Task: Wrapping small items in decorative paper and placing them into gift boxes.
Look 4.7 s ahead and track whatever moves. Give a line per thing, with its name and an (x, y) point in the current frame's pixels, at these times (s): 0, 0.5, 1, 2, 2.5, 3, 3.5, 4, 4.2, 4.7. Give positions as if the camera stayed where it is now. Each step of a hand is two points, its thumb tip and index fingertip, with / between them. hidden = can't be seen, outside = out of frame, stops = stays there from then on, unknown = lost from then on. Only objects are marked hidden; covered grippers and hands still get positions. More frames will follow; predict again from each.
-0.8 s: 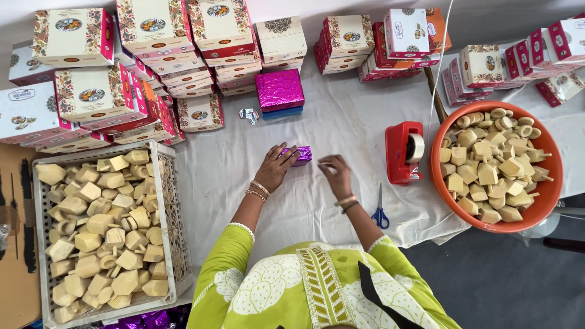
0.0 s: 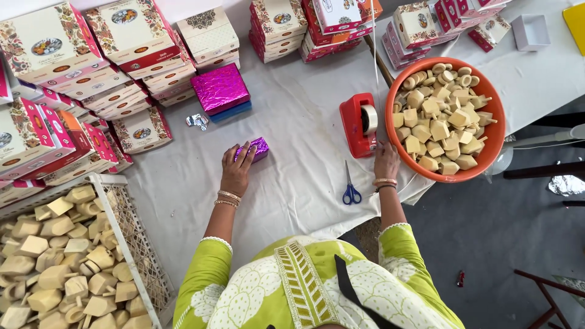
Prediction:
left hand: (246, 163)/(255, 146) (246, 163)/(255, 145) (245, 163)/(254, 144) (249, 166)/(256, 149) (247, 166)/(254, 149) (247, 166)/(254, 150) (248, 165)/(253, 153) (243, 169)/(242, 157) stops
right hand: (380, 143)/(383, 139) (378, 143)/(380, 145) (378, 149)/(382, 149) (311, 161)/(311, 158) (263, 146)/(264, 146) (260, 148)/(263, 146) (267, 146)/(272, 139) (263, 146)/(269, 142) (266, 146)/(272, 143) (386, 156)/(389, 154)

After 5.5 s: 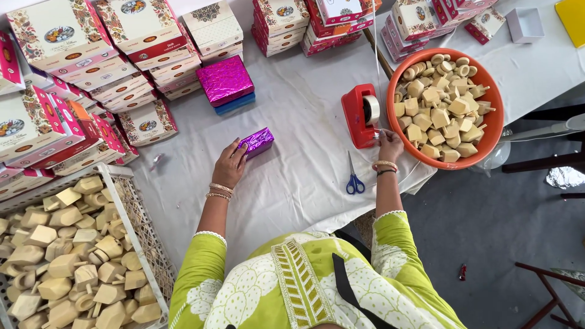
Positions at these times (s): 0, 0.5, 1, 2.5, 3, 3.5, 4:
purple foil-wrapped box: (256, 143) (256, 144) (256, 146) (249, 152) (273, 165) (272, 171) (238, 115)
left hand: (244, 156)/(246, 144) (245, 156)/(245, 146) (245, 157)/(245, 148) (249, 162)/(241, 152) (286, 199)/(281, 188) (257, 178)/(251, 165) (222, 127)/(211, 119)
right hand: (382, 130)/(382, 130) (379, 140)/(382, 139) (352, 160)/(354, 159) (252, 146)/(256, 140) (287, 172)/(300, 163) (289, 173)/(293, 157) (267, 111)/(261, 100)

